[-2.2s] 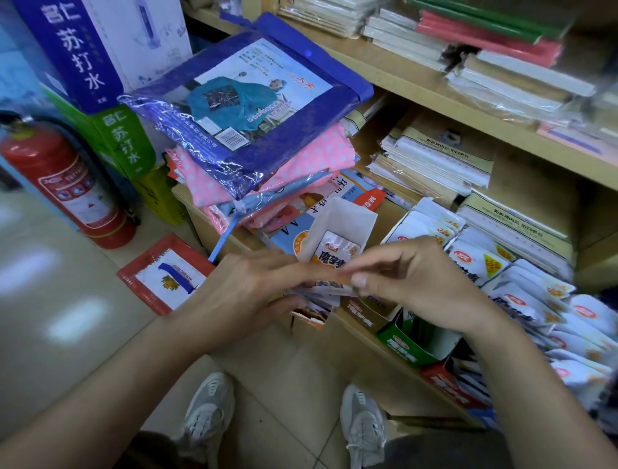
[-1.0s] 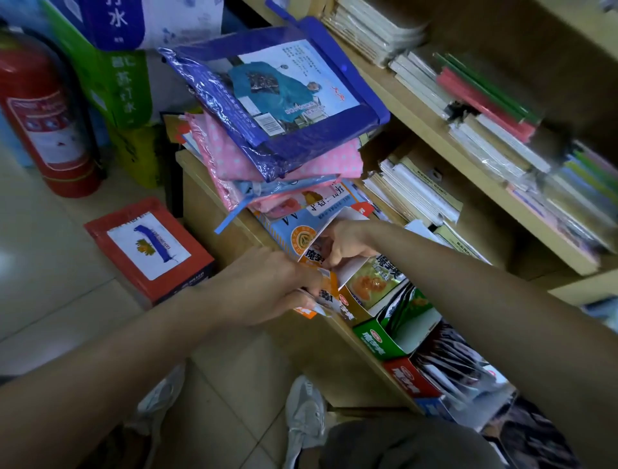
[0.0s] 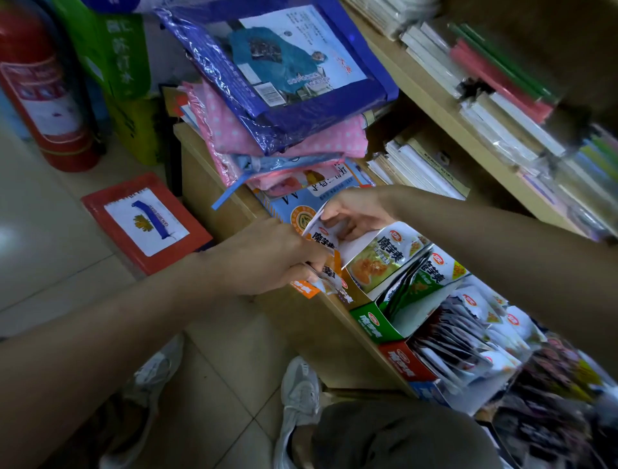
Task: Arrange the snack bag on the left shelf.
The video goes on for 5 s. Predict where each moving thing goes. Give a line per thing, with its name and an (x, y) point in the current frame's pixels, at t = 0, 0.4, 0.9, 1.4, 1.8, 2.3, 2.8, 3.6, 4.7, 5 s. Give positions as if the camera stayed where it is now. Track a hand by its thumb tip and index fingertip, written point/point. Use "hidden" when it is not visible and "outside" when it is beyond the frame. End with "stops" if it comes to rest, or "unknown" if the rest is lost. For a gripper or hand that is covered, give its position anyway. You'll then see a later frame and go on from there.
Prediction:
orange snack packet: (323, 242) (324, 240) (326, 240) (329, 218) (357, 201) (367, 195) (356, 211) hidden hidden hidden
bunch of orange snack packets: (319, 278) (318, 278) (315, 271) (324, 261) (358, 249) (380, 231) (391, 234) (403, 215) (379, 218) (383, 215)
orange and white display box: (326, 259) (325, 257) (325, 256) (321, 249) (328, 245) (320, 248) (316, 252) (336, 235) (335, 231) (335, 228)
left hand: (316, 271)/(311, 269) (317, 269)/(312, 269) (322, 264)/(317, 262) (324, 245)/(318, 247) (340, 226)/(332, 227) (348, 207)/(348, 190) (335, 211)/(338, 206) (319, 259)/(323, 254) (314, 237)/(328, 225) (321, 237)/(335, 210)
right hand: (325, 220)/(319, 225) (328, 218)/(327, 226) (329, 233)/(325, 233) (348, 207)/(334, 203) (371, 198)/(377, 180) (380, 198)/(382, 187) (366, 226)/(366, 206) (384, 202)/(379, 194) (398, 202)/(396, 182) (384, 207)/(392, 182)

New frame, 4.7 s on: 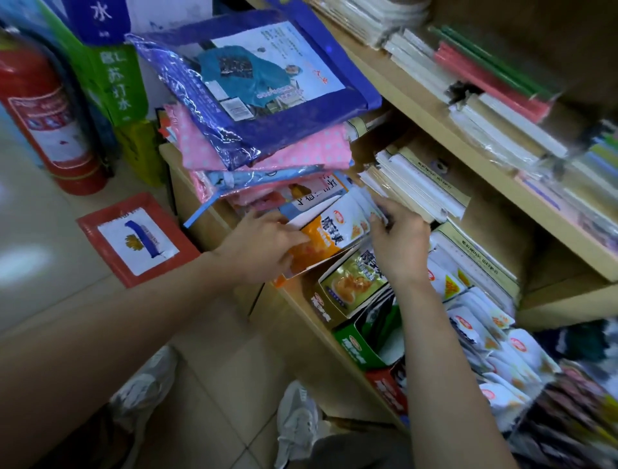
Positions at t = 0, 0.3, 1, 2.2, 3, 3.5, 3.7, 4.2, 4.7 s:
bunch of orange snack packets: (328, 233) (331, 231) (334, 231) (348, 225) (347, 224) (391, 218) stops
orange and white display box: (314, 247) (313, 243) (316, 243) (321, 247) (317, 248) (317, 248) (326, 248) (367, 235) (367, 235)
left hand: (291, 254)/(308, 240) (298, 254)/(315, 225) (315, 237)/(323, 205) (346, 207)/(349, 192) (340, 213)/(359, 188) (285, 224)/(274, 233) (291, 228)/(276, 244) (352, 244)/(360, 234) (348, 316)/(350, 308)
right hand: (379, 214)/(377, 193) (363, 220)/(372, 193) (374, 221)/(383, 194) (361, 223)/(379, 188) (379, 234)/(378, 203) (419, 249)/(428, 226) (419, 247)/(425, 227) (415, 254)/(418, 228) (414, 325)/(442, 337)

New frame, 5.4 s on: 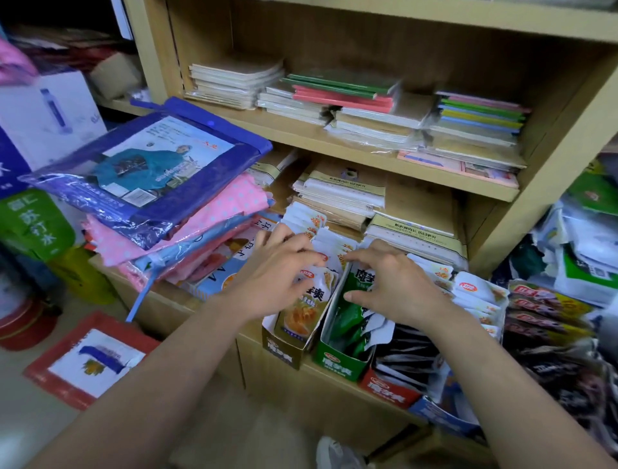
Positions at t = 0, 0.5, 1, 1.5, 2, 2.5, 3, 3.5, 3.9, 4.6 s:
bunch of olive-yellow snack packets: (309, 295) (306, 302) (299, 309) (320, 284) (315, 278) (316, 274) (318, 273) (322, 271) (341, 261) (341, 261)
green snack packet: (332, 319) (332, 319) (332, 319) (332, 319) (332, 319) (332, 319) (332, 319) (332, 319) (339, 307) (357, 298)
green snack packet: (348, 312) (348, 312) (348, 312) (348, 312) (348, 312) (348, 312) (348, 312) (348, 312) (350, 302) (363, 284)
bunch of green snack packets: (357, 290) (362, 292) (363, 290) (363, 287) (358, 294) (358, 294) (358, 294) (367, 288) (375, 282) (380, 249)
left hand: (315, 280)/(326, 263) (302, 311)/(313, 279) (294, 314)/(307, 296) (323, 279)/(328, 248) (300, 278)/(297, 258) (291, 284)/(291, 266) (314, 285)/(313, 230) (313, 272)/(308, 230) (350, 320)/(328, 299) (345, 263)/(347, 260)
right hand: (343, 293)/(343, 252) (344, 294)/(334, 273) (343, 294)/(334, 268) (342, 290)/(342, 258) (317, 267)/(328, 230) (324, 261)/(334, 230) (343, 283)/(342, 230) (361, 268)/(353, 264) (358, 297)/(345, 261) (379, 271)/(390, 270)

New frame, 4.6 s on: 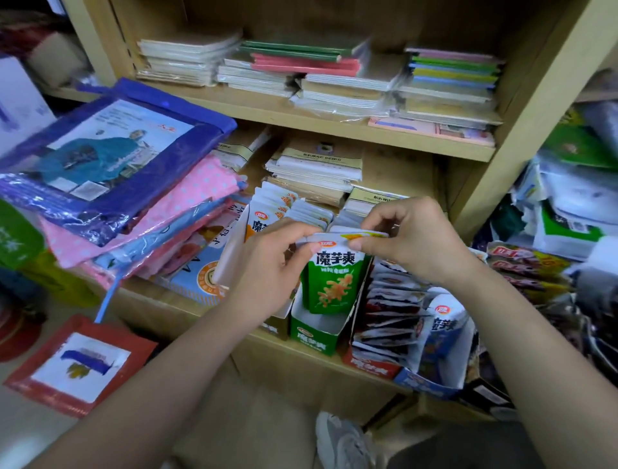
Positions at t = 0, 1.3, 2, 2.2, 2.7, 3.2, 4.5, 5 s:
green snack packet: (332, 276) (327, 298) (327, 309) (327, 306) (325, 296) (327, 297) (343, 278) (344, 282)
green snack packet: (337, 261) (331, 286) (336, 292) (335, 290) (342, 284) (348, 256) hidden hidden
bunch of green snack packets: (350, 222) (350, 222) (344, 256) (344, 257) (351, 231) stops
left hand: (314, 241)/(318, 237) (309, 270)/(316, 266) (307, 289)/(311, 284) (312, 284)/(313, 282) (302, 274)/(309, 266) (297, 276)/(300, 274) (286, 333)/(305, 311) (307, 334)/(314, 314)
right hand: (350, 246)/(362, 244) (349, 269)/(337, 258) (377, 228)/(358, 224) (358, 237)/(353, 234) (345, 263)/(339, 258) (373, 232)/(364, 230) (361, 242)/(349, 241) (361, 239)/(357, 234)

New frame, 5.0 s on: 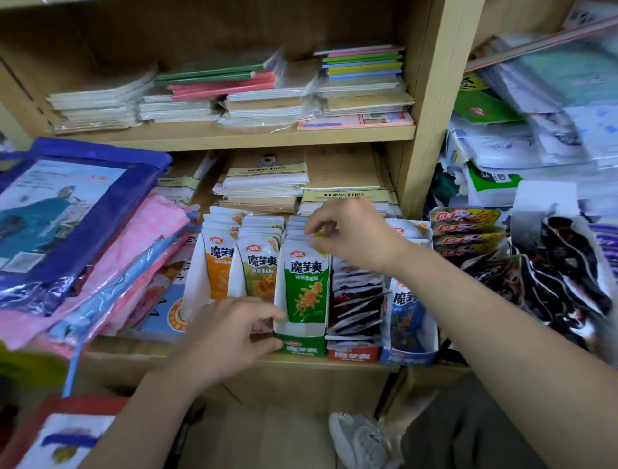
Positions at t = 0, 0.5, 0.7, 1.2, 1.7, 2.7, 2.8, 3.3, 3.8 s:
green snack packet: (306, 283) (305, 268) stops
red snack packet: hidden hidden hidden hidden (408, 304) (404, 275) (384, 280) (357, 320) (365, 333)
bunch of red snack packets: (356, 298) (356, 298) (353, 296) (350, 283) (364, 285) (353, 280) (348, 287) (361, 280) (372, 284)
left hand: (285, 343)/(288, 322) (327, 297)/(324, 273) (362, 358)/(357, 290) (348, 284)/(353, 265) (346, 299)/(347, 285) (334, 283)/(329, 270) (329, 283)/(328, 271) (321, 286)/(327, 270) (350, 316)/(353, 310)
right hand: (314, 238)/(309, 235) (371, 289)/(365, 270) (371, 293)/(366, 275) (412, 294)/(395, 267) (399, 299)/(407, 299) (446, 224)/(449, 228) (416, 244)/(421, 247) (369, 302)/(379, 313) (405, 276)/(403, 272)

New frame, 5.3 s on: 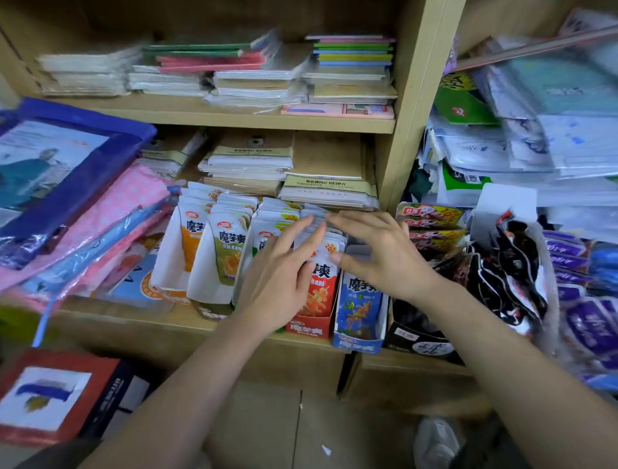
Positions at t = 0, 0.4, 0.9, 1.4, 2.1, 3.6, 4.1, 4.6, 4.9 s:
red snack packet: (319, 280) (317, 275) (314, 268) (322, 265) (322, 276) (310, 303) (315, 284) stops
left hand: (312, 258)/(320, 217) (352, 270)/(280, 229) (337, 258)/(281, 219) (341, 253)/(288, 213) (339, 249)/(330, 223) (330, 290)/(316, 276) (337, 265)/(299, 221) (303, 277)/(311, 249) (306, 277)/(315, 229)
right hand: (332, 254)/(329, 214) (333, 259)/(328, 219) (341, 222)/(337, 211) (349, 230)/(342, 205) (363, 240)/(358, 219) (329, 243)/(333, 249) (333, 223)/(336, 219) (337, 232)/(325, 228) (348, 228)/(334, 212)

